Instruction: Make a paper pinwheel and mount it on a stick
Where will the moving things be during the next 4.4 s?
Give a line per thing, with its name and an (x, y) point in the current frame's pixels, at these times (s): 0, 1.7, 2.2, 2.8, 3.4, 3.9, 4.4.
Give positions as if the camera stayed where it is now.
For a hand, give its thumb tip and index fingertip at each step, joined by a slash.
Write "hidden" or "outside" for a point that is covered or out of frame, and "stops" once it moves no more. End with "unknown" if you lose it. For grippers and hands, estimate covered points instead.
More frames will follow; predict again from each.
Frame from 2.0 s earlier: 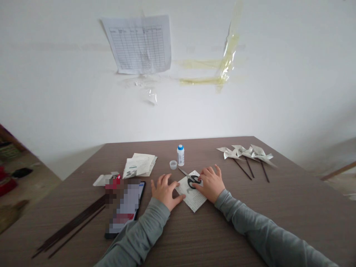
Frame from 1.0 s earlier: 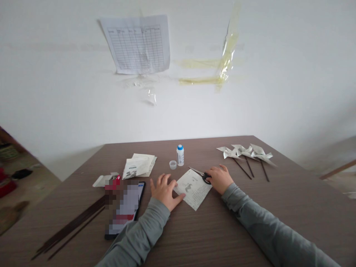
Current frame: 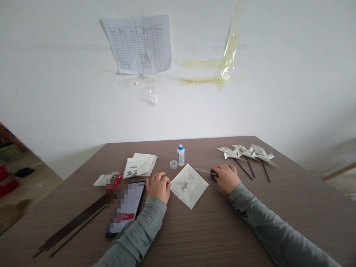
black-handled scissors: (210, 173) (210, 168) (210, 166) (205, 180) (193, 195) stops
square of printed paper: (190, 186) (193, 171) (193, 172) (176, 161) (173, 159) stops
left hand: (165, 183)/(170, 185) (181, 183)/(182, 178) unknown
right hand: (217, 176)/(208, 170) (210, 173)/(206, 166) (206, 171)/(208, 165) (198, 181)/(200, 181) (186, 201)/(187, 200) stops

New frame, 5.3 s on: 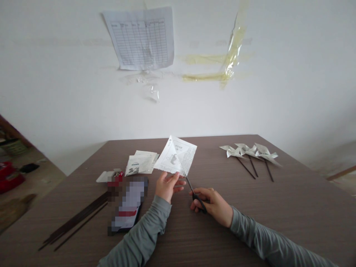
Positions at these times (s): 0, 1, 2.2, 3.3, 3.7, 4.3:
left hand: (183, 171)/(176, 174) (182, 172)/(174, 175) (185, 172)/(176, 176) (185, 173)/(176, 174) (186, 174)/(178, 175) (188, 176)/(180, 176)

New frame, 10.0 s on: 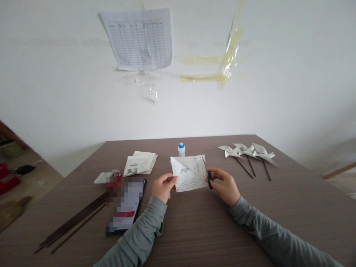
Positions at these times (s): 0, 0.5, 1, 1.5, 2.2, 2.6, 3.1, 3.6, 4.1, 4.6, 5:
black-handled scissors: (208, 174) (210, 173) (210, 173) (210, 172) (208, 175) (206, 175) (207, 174) (201, 189) (195, 196) stops
square of printed paper: (189, 173) (192, 168) (192, 169) (193, 171) (192, 169) (190, 169) (182, 164) (172, 160) stops
left hand: (180, 178)/(177, 179) (184, 178)/(178, 179) (184, 178)/(177, 182) (184, 176)/(178, 177) (187, 179)/(181, 181) (192, 184)/(187, 181) (185, 181)/(180, 178) (176, 176)/(174, 174) stops
right hand: (207, 180)/(205, 172) (204, 178)/(206, 171) (204, 177)/(206, 170) (204, 178)/(207, 171) (200, 179)/(205, 173) (198, 179)/(204, 173) (200, 178)/(202, 172) (194, 189)/(191, 183) (187, 201)/(188, 199) stops

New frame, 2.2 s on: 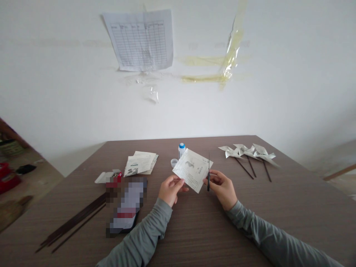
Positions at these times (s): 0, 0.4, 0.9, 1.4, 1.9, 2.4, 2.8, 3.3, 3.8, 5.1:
black-handled scissors: (209, 176) (207, 175) (208, 175) (201, 189) (196, 196) stops
square of printed paper: (192, 170) (191, 169) (183, 165) (173, 160) stops
left hand: (188, 180)/(182, 181) (193, 185)/(188, 182) (186, 181)/(181, 179) (177, 176)/(175, 175) (174, 174)/(173, 174) (176, 175)/(174, 174) (176, 175)/(174, 174) (177, 175)/(174, 174) (177, 175)/(175, 174) (181, 175)/(175, 175)
right hand: (201, 179)/(206, 173) (199, 179)/(205, 174) (201, 178)/(203, 173) (195, 190)/(192, 183) (188, 202)/(189, 200) stops

